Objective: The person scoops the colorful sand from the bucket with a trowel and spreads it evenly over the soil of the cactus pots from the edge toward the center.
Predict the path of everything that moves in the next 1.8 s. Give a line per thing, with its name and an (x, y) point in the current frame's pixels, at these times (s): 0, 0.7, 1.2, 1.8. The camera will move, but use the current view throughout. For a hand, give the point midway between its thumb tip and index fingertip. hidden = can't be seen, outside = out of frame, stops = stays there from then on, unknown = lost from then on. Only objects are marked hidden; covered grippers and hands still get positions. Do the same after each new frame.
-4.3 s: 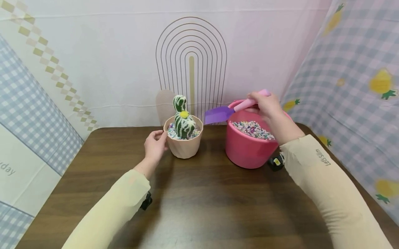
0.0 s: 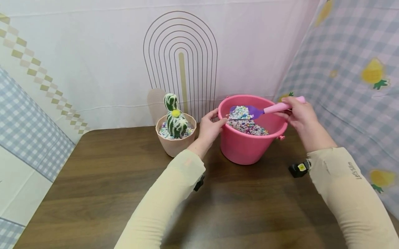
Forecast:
purple trowel with pink handle: (264, 111) (265, 112) (263, 108) (247, 104)
left hand: (224, 113) (223, 114) (211, 130) (179, 138)
right hand: (283, 99) (285, 99) (283, 97) (269, 92)

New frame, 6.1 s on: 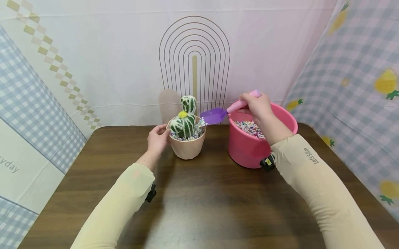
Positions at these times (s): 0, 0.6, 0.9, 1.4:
purple trowel with pink handle: (228, 111) (227, 111) (229, 109) (244, 105)
left hand: (171, 128) (171, 127) (170, 129) (178, 140)
right hand: (243, 98) (241, 97) (243, 96) (260, 92)

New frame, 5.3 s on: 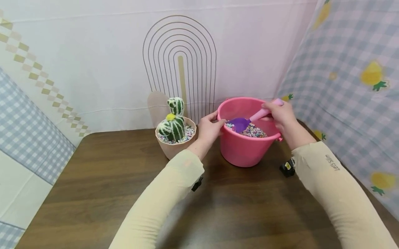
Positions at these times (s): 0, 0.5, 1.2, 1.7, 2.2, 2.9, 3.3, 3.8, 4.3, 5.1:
purple trowel with pink handle: (251, 120) (253, 114) (261, 111) (257, 108) (245, 107) (235, 109) (235, 108) (232, 110) (225, 111) (223, 110)
left hand: (223, 114) (223, 115) (222, 116) (206, 134) (172, 141) (166, 136) (165, 132) stops
right hand: (265, 105) (271, 101) (282, 99) (278, 97) (266, 96) (256, 97) (253, 96) (250, 97) (242, 97) (239, 95)

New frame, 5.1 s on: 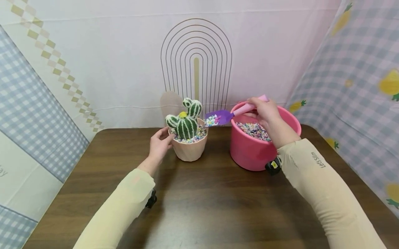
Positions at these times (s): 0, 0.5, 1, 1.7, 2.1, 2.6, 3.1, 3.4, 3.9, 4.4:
purple trowel with pink handle: (234, 113) (233, 113) (233, 111) (234, 107) (244, 105) (271, 102) (287, 110) (283, 121) (280, 128) (280, 129)
right hand: (251, 100) (249, 99) (248, 99) (249, 95) (263, 91) (291, 87) (307, 88) (294, 101) (289, 109) (290, 110)

